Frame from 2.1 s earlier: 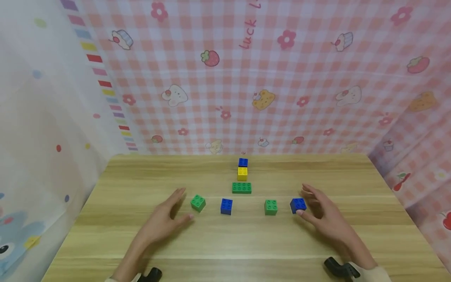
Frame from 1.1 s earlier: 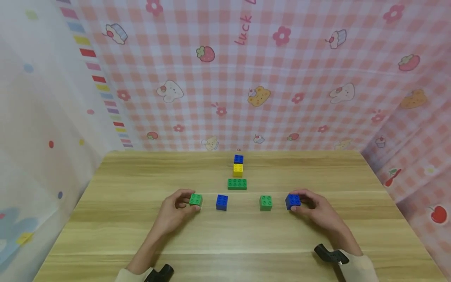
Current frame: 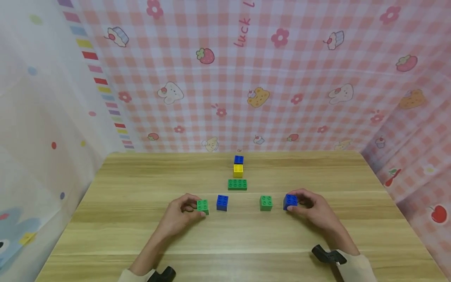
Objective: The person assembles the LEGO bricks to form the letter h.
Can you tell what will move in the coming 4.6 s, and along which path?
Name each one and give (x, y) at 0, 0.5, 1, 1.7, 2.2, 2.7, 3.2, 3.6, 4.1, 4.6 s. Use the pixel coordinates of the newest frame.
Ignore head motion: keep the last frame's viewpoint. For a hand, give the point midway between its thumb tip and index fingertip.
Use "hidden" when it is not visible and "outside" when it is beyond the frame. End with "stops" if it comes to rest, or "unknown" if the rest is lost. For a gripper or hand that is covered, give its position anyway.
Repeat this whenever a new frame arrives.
small green square brick: (203, 207) (205, 208) (207, 209) (211, 212) (215, 215) (217, 216) (222, 217) (229, 219) (237, 219) (240, 219)
small blue square brick: (290, 202) (287, 201) (286, 201) (283, 199) (279, 200) (272, 203) (268, 203) (266, 203) (264, 201) (257, 201)
left hand: (203, 205) (205, 206) (208, 208) (212, 210) (215, 213) (217, 214) (221, 216) (229, 217) (236, 217) (239, 217)
right hand: (284, 197) (281, 198) (282, 197) (278, 196) (274, 196) (267, 200) (264, 200) (262, 199) (259, 197) (253, 198)

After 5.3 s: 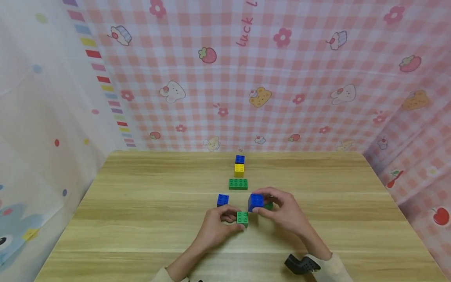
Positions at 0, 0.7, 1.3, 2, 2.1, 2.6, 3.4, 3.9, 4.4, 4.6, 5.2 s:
small blue square brick: (256, 202) (251, 207) (248, 212) (247, 213) (247, 213) (248, 213) (247, 213) stops
right hand: (251, 199) (246, 205) (242, 210) (242, 212) (242, 211) (242, 210) (241, 211) (242, 212) (243, 212) (243, 212) (248, 209)

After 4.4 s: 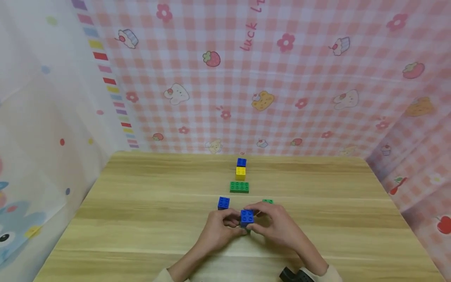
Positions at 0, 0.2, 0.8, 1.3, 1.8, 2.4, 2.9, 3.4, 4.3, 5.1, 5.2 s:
small green square brick: hidden hidden (245, 229) (238, 233) (232, 233) (220, 230) (212, 224) (205, 214) (195, 200) stops
small blue square brick: (247, 217) (247, 217) (245, 218) (238, 222) (230, 223) (219, 219) (210, 213) (202, 203) (192, 190) stops
left hand: (244, 221) (244, 221) (242, 222) (235, 225) (228, 226) (218, 223) (210, 218) (204, 209) (193, 194) (199, 183) (201, 183)
right hand: (243, 215) (244, 215) (249, 212) (257, 203) (263, 200) (263, 203) stops

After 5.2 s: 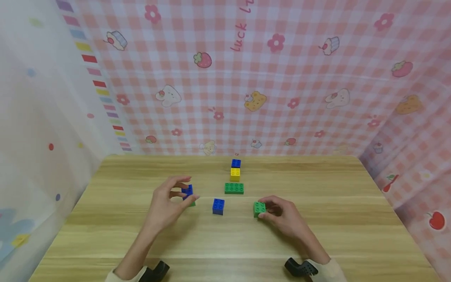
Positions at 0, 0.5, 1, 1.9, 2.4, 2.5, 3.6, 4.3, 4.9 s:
small green square brick: (259, 209) (259, 210) (257, 211) (254, 212) (253, 211) (253, 211) (248, 201) (243, 199) (243, 201)
small blue square brick: (218, 206) (218, 206) (218, 206) (221, 208) (224, 209) (226, 210) (232, 210) (237, 209) (242, 214)
left hand: (195, 185) (216, 194) (221, 199) (222, 204) (225, 207) (226, 207) (232, 206) (237, 206) (241, 206)
right hand: (256, 206) (255, 206) (253, 207) (250, 208) (249, 208) (250, 208) (244, 198) (240, 196) (239, 198)

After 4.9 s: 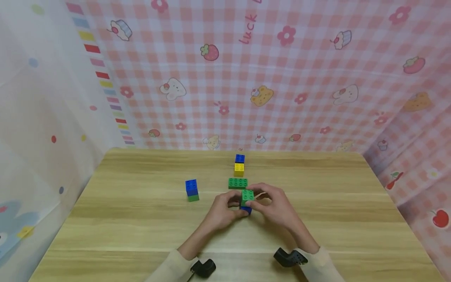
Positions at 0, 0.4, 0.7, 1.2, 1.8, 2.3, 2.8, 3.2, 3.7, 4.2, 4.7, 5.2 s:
left hand: (246, 201) (246, 202) (245, 203) (246, 203) (246, 203) (245, 203) (246, 203) (246, 203) (242, 199) (233, 190) (214, 180) (195, 181)
right hand: (244, 193) (244, 195) (244, 195) (245, 196) (245, 197) (244, 197) (244, 197) (244, 197) (249, 191) (252, 189) (250, 188) (249, 184)

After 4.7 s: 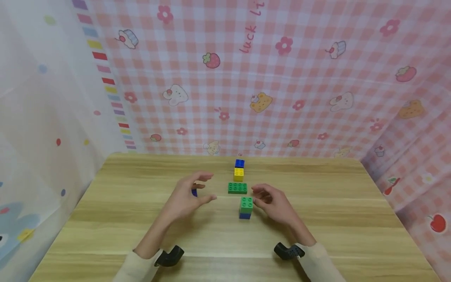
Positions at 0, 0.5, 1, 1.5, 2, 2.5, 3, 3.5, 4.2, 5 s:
small green square brick: (193, 202) (193, 202) (195, 202) (196, 204) (210, 205) (218, 207) (225, 209) (229, 212) (233, 214) (234, 215)
small blue square brick: (195, 192) (195, 192) (191, 190) (194, 192) (207, 194) (216, 195) (223, 197) (227, 200) (231, 203) (232, 207)
long green brick: (237, 188) (237, 188) (237, 188) (240, 189) (244, 187) (245, 187) (247, 187) (248, 184) (240, 192) (239, 197)
left hand: (214, 184) (196, 184) (194, 190) (195, 191) (207, 194) (217, 195) (222, 198) (226, 201) (230, 203) (231, 203)
right hand: (250, 192) (248, 188) (241, 185) (242, 187) (244, 186) (245, 186) (247, 186) (248, 184) (240, 191) (239, 197)

